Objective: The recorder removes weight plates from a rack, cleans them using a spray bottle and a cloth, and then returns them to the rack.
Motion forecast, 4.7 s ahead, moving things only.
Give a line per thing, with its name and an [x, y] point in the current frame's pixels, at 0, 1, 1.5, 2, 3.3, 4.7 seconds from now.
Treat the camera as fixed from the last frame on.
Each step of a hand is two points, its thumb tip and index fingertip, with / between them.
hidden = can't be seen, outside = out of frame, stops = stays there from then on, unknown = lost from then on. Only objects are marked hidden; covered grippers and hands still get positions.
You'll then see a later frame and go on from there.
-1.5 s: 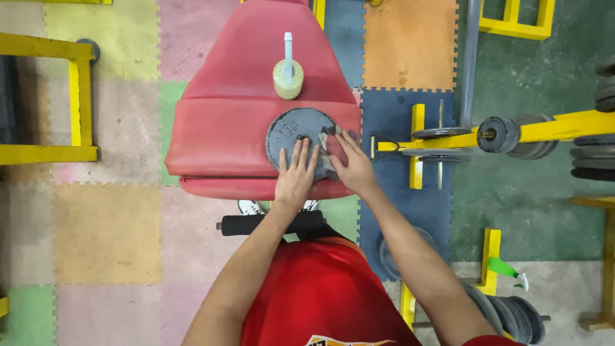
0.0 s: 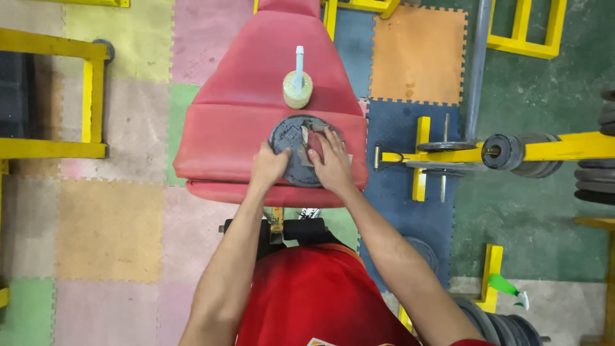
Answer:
red and gray cloth: [317, 143] [315, 142] [321, 142] [340, 125] [315, 146] [288, 167]
pale yellow spray bottle: [298, 86] [302, 84] [264, 165] [255, 222] [297, 92] [282, 87]
left hand: [286, 148]/[271, 141] [303, 84]/[294, 53] [278, 135]/[278, 126] [276, 196]/[276, 188] [306, 84]/[289, 48] [265, 168]/[257, 133]
right hand: [312, 151]/[319, 133] [312, 154]/[316, 131] [314, 154]/[317, 132] [344, 132]/[337, 127] [312, 158]/[313, 133] [286, 176]/[282, 150]

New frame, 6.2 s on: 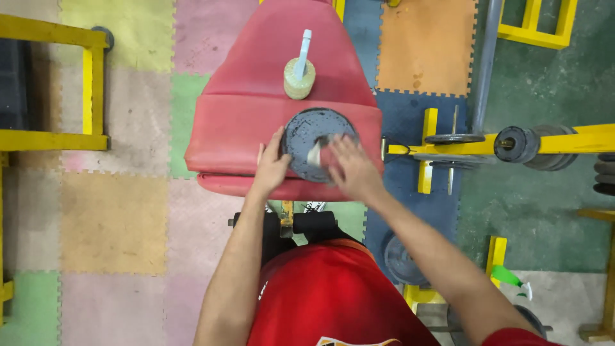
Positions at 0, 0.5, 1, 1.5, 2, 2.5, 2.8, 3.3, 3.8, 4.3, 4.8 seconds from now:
gray weight plate: [320, 144] [320, 144] [320, 144] [320, 144] [320, 144] [320, 144] [320, 141] [324, 156] [366, 179] [520, 208] outside
red and gray cloth: [328, 157] [328, 122] [328, 120] [328, 172] [331, 100] [340, 93] stops
left hand: [289, 156]/[280, 127] [327, 158]/[304, 130] [321, 154]/[306, 130] [309, 149]/[299, 129] [317, 154]/[301, 132] [320, 159]/[302, 134] [306, 165]/[276, 153] [303, 170]/[288, 165] [356, 171]/[334, 156] [513, 194]/[490, 170] [605, 220]/[575, 209]
right hand: [328, 172]/[330, 144] [325, 137]/[330, 112] [328, 130]/[335, 105] [319, 184]/[331, 156] [330, 111]/[335, 87] [329, 121]/[340, 109] [328, 123]/[342, 106] [346, 139]/[361, 138] [398, 172]/[395, 171] [557, 214]/[540, 213] outside

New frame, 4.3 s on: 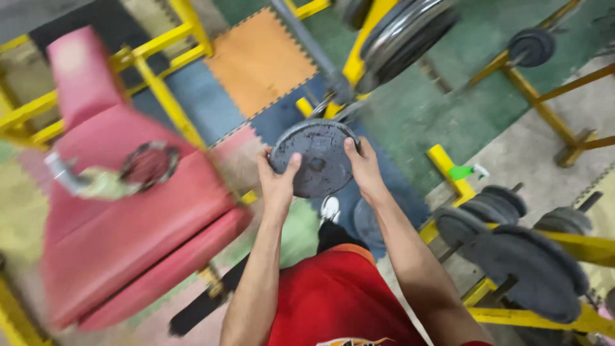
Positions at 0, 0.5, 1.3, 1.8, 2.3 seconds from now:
gray weight plate: [315, 160] [404, 129] [422, 100] [422, 96] [413, 78]
left hand: [295, 156]/[274, 147] [377, 122]/[370, 122] [403, 102]/[385, 102] [368, 110]/[374, 112] [346, 100]/[372, 91]
right hand: [349, 141]/[348, 145] [445, 106]/[439, 114] [459, 74]/[454, 80] [480, 40]/[466, 32] [487, 12]/outside

